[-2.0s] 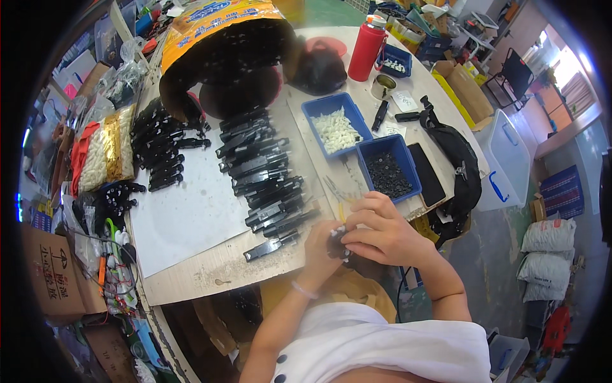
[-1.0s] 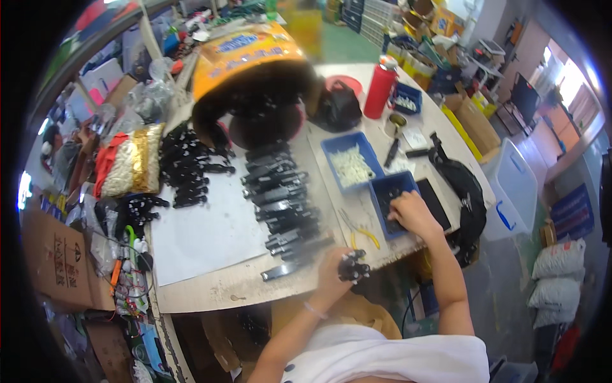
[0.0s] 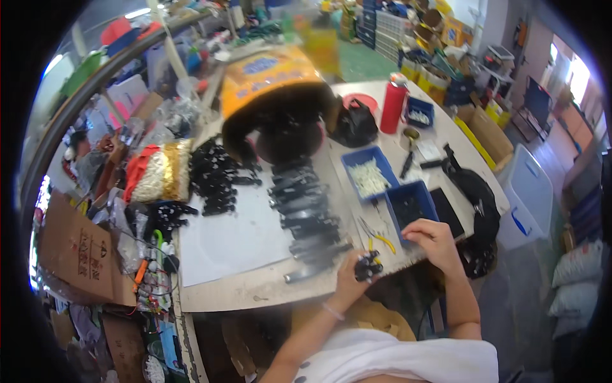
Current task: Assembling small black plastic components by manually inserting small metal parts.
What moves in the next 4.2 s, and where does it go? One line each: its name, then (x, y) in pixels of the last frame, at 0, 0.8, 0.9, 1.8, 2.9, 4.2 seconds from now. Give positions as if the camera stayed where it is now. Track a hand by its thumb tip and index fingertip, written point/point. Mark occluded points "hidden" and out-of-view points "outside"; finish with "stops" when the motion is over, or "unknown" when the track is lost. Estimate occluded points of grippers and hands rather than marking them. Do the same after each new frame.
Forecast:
right hand: (409, 236)/(406, 232) (372, 276)/(373, 272) (371, 278)/(372, 273) (370, 281)/(372, 276) (371, 185)/(370, 180) (382, 249)/(379, 245)

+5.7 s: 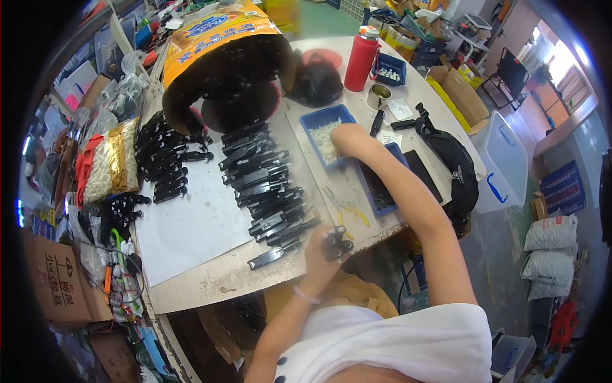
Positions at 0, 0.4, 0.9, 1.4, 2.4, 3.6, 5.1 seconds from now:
right hand: (338, 144)/(342, 140) (337, 162)/(342, 159) (352, 252)/(354, 242) (356, 252)/(353, 243) (330, 148)/(334, 143) (347, 240)/(336, 235) (364, 252)/(361, 247)

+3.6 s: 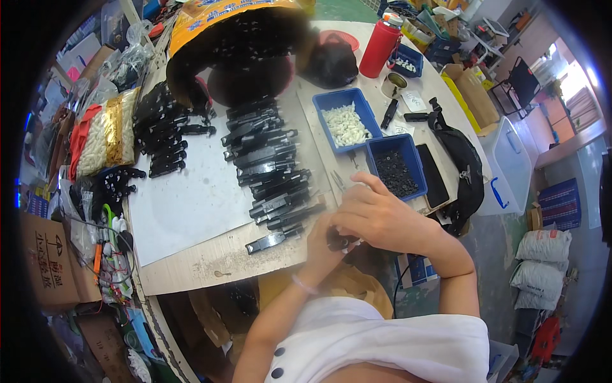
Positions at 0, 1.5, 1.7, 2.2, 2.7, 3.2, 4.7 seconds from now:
bundle of black plastic components: (339, 238) (339, 233) (337, 230) (338, 231) (341, 234) (337, 231) (266, 111)
left hand: (353, 239)/(342, 218) (355, 236)/(342, 216) (353, 235)/(339, 215) (351, 238)/(336, 214) (352, 240)/(337, 217) (353, 237)/(337, 215) (273, 127)/(262, 95)
right hand: (354, 230)/(344, 224) (370, 243)/(367, 238) (369, 241)/(368, 234) (345, 123)/(348, 121) (368, 229)/(363, 222) (350, 245)/(350, 241) (333, 228)/(337, 231)

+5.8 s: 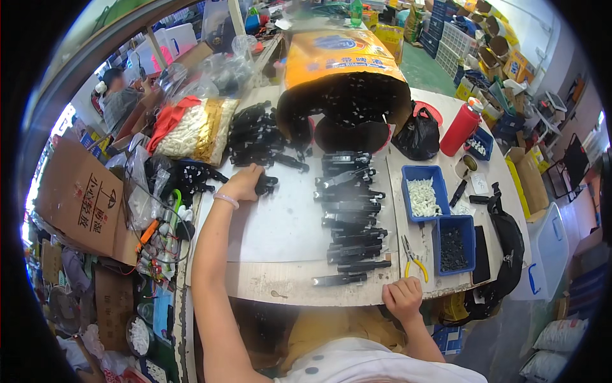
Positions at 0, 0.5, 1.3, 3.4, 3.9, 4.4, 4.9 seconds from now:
bundle of black plastic components: (263, 183) (252, 160) (254, 214) (396, 294) stops
left hand: (252, 193)/(260, 172) (254, 178)/(261, 156) (263, 223)/(252, 199) (398, 298)/(400, 275) (399, 297)/(398, 270) (396, 300)/(401, 274) (394, 302)/(400, 274)
right hand: (387, 286)/(390, 288) (387, 284)/(390, 288) (384, 284)/(388, 289) (441, 259)/(444, 254) (418, 284)/(416, 278) (425, 289)/(417, 280) (423, 285)/(414, 282)

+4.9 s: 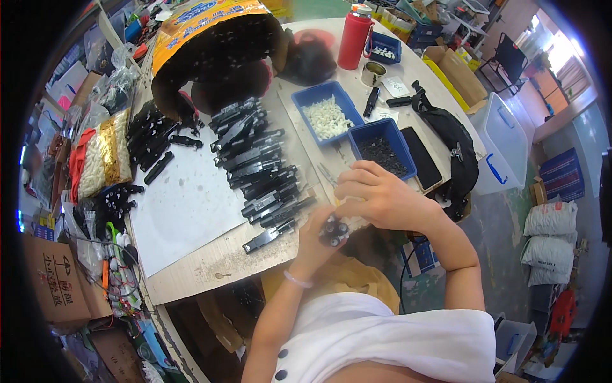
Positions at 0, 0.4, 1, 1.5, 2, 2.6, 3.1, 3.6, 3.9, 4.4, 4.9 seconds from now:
right hand: (356, 211)/(343, 212) (388, 157)/(381, 150) (385, 161)/(387, 158) (357, 230)/(357, 225) (354, 231)/(351, 226) (355, 231)/(353, 226) (395, 157)/(397, 153) (386, 163)/(388, 158) (361, 192)/(361, 187) (343, 231)/(336, 219) (355, 228)/(344, 224)

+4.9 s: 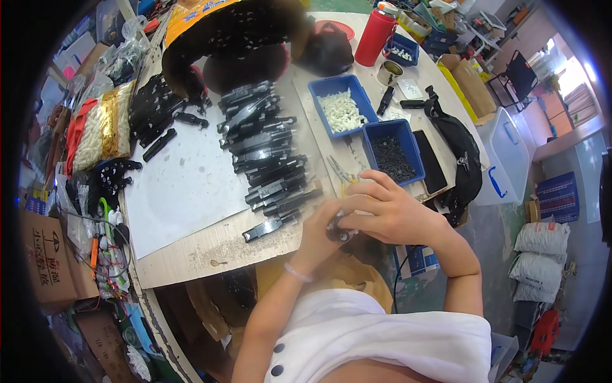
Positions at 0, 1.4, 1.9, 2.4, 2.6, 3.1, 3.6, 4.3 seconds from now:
right hand: (363, 225)/(353, 221) (391, 163)/(391, 160) (357, 236)/(355, 233) (350, 239)/(349, 236) (349, 238)/(350, 233) (368, 187)/(367, 172) (340, 122)/(337, 114) (385, 98)/(363, 108)

